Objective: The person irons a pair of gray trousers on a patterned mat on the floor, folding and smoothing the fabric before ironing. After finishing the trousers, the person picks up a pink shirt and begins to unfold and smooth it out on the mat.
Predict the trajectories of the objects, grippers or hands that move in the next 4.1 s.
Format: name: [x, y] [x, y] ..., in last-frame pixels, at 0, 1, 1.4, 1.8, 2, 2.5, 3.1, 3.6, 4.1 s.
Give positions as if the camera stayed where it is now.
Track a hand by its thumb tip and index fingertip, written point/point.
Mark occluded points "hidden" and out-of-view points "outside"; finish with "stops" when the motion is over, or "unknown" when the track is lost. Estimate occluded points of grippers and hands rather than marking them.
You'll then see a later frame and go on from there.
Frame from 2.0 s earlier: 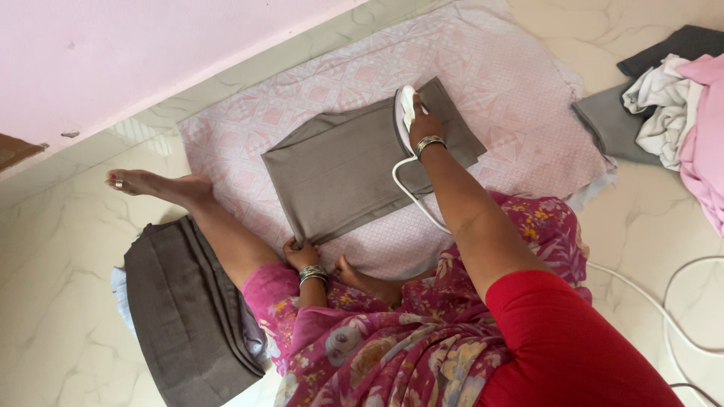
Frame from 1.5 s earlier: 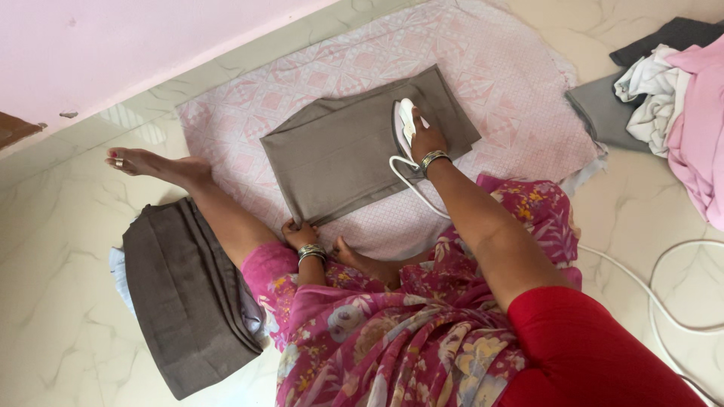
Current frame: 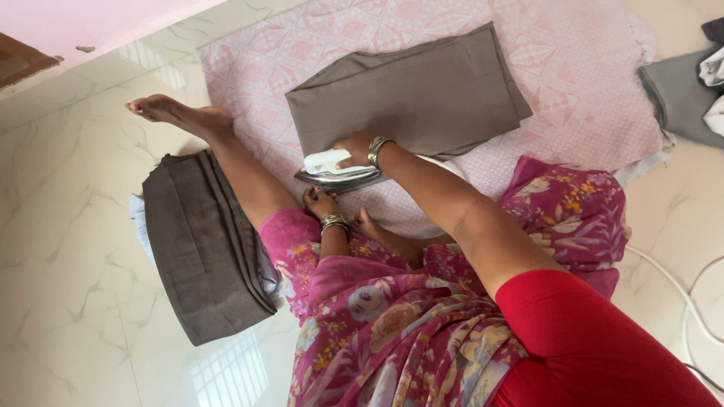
white electric iron: [337, 168] [391, 142] [438, 128] [465, 124] [463, 128] [453, 95] [443, 65] [460, 82] [462, 79]
left hand: [186, 99]/[139, 101] [199, 92]/[156, 94] [202, 93]/[158, 95] [205, 91]/[160, 92] [205, 90]/[161, 91] [331, 169]/[316, 158] [349, 168]/[332, 151] stops
right hand: [339, 169]/[338, 153] [384, 138]/[399, 136] [437, 122]/[452, 119] [467, 120]/[481, 122] [466, 122]/[481, 123] [454, 88]/[465, 91] [443, 61]/[459, 59] [458, 80]/[474, 84] [461, 73]/[476, 79]

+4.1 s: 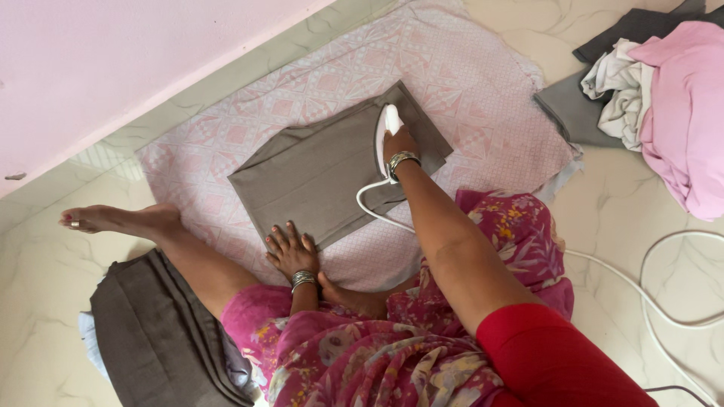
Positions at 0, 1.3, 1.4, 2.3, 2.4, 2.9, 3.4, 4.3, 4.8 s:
white electric iron: [389, 136] [440, 154] [444, 158] [457, 172] [454, 169] [439, 142] [403, 173] [344, 218] [317, 243]
folded gray-brown trousers: [337, 170] [337, 174] [337, 173] [343, 171] [343, 170] [340, 171] [341, 174] [350, 171] [354, 171]
left hand: [305, 235]/[287, 222] [306, 238]/[289, 224] [307, 238]/[290, 224] [326, 252]/[305, 231] [326, 254]/[306, 232] [327, 258]/[307, 238] [329, 260]/[308, 242] [312, 256]/[286, 246] [306, 251]/[279, 248]
right hand: [386, 131]/[401, 133] [438, 140]/[448, 149] [443, 146]/[456, 153] [454, 171]/[467, 167] [452, 168]/[464, 163] [454, 141]/[445, 134] [409, 161]/[401, 156] [341, 219]/[340, 205] [308, 249]/[304, 234]

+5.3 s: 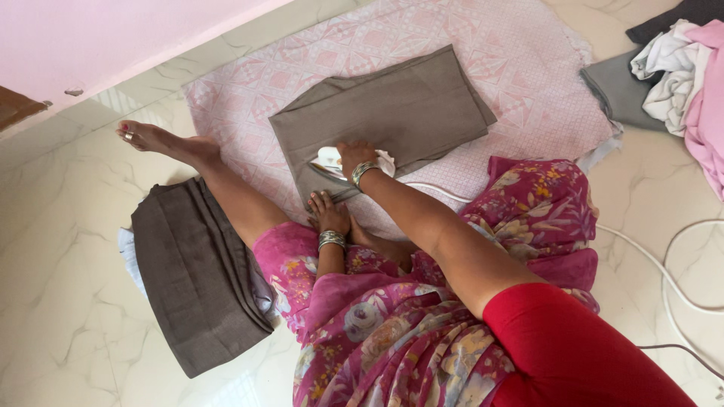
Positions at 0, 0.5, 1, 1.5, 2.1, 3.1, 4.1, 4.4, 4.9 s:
white electric iron: [345, 163] [392, 143] [346, 163] [305, 153] [333, 101] [417, 90] [427, 110] [423, 83] [440, 76]
folded gray-brown trousers: [380, 119] [379, 118] [376, 117] [377, 119] [375, 119] [367, 126] stops
left hand: [344, 204]/[321, 191] [336, 199]/[317, 187] [336, 196]/[304, 184] [339, 198]/[314, 180] stops
right hand: [344, 162]/[346, 153] [401, 144]/[397, 114] [364, 169]/[349, 142] [321, 164]/[297, 148] [343, 115]/[325, 93] [423, 102]/[414, 76] [424, 125]/[424, 97] [422, 100]/[419, 72] [439, 93]/[437, 63]

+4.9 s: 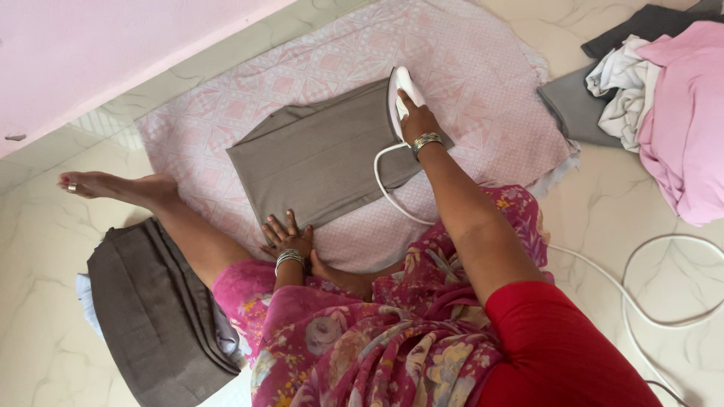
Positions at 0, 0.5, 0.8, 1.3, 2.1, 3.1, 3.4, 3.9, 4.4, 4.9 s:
white electric iron: [404, 101] [405, 106] [410, 95] [409, 123] [422, 138] [435, 152] [442, 160] [461, 154] [507, 94] [498, 103]
left hand: [311, 226]/[289, 210] [310, 226]/[288, 210] [310, 227]/[287, 211] [310, 226]/[287, 211] [309, 226]/[287, 211] [314, 232]/[295, 212] [332, 244]/[315, 223] [331, 247]/[320, 228] stops
right hand: [405, 117]/[400, 89] [409, 119]/[405, 91] [418, 104]/[410, 75] [409, 138]/[400, 112] [426, 152]/[421, 123] [437, 167]/[435, 134] [440, 173]/[447, 137] [461, 144]/[460, 142] [488, 127]/[497, 113] [485, 135]/[491, 124]

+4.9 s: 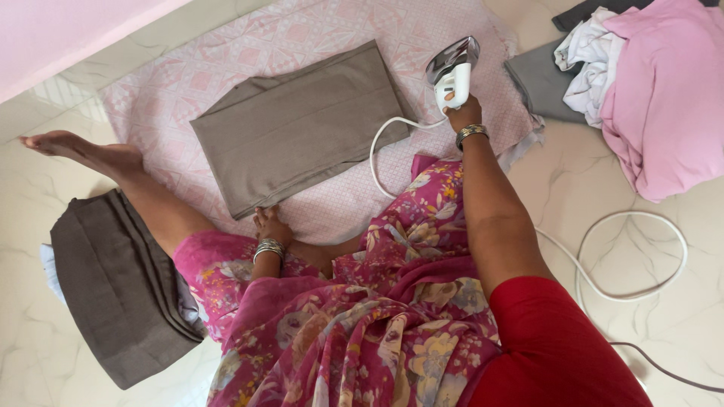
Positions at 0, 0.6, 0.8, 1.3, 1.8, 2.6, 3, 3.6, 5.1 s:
folded gray-brown trousers: [299, 128] [299, 128] [299, 128] [299, 127] [298, 135] [28, 164] outside outside [94, 225]
left hand: [286, 225]/[275, 204] [285, 223]/[268, 210] [256, 206]/[230, 201] [227, 177]/[209, 185] [217, 157]/[215, 163] outside outside [31, 397]/[31, 384] [307, 217]/[284, 170]
right hand: [443, 109]/[449, 98] [434, 103]/[466, 76] [461, 105]/[500, 75] [419, 125]/[414, 113] [389, 141]/[382, 137] [397, 134]/[391, 130] [401, 132]/[395, 129] [396, 139]/[391, 139] [537, 120]/[553, 93]

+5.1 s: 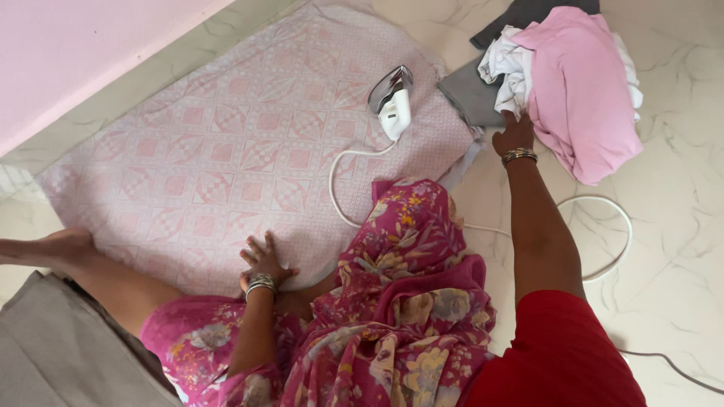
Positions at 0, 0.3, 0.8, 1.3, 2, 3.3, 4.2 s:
pink shirt: [580, 90] [580, 90] [580, 90] [580, 90] [590, 90] [588, 109] [539, 142]
pile of white and gray clothes: [506, 72] [506, 72] [506, 72] [506, 72] [506, 72] [509, 72] [499, 93]
right hand: [496, 133]/[503, 107] [508, 126]/[514, 110] [517, 122]/[540, 95] [483, 138]/[487, 110] [521, 125]/[522, 109] [509, 112]/[515, 105] [494, 145]/[526, 116]

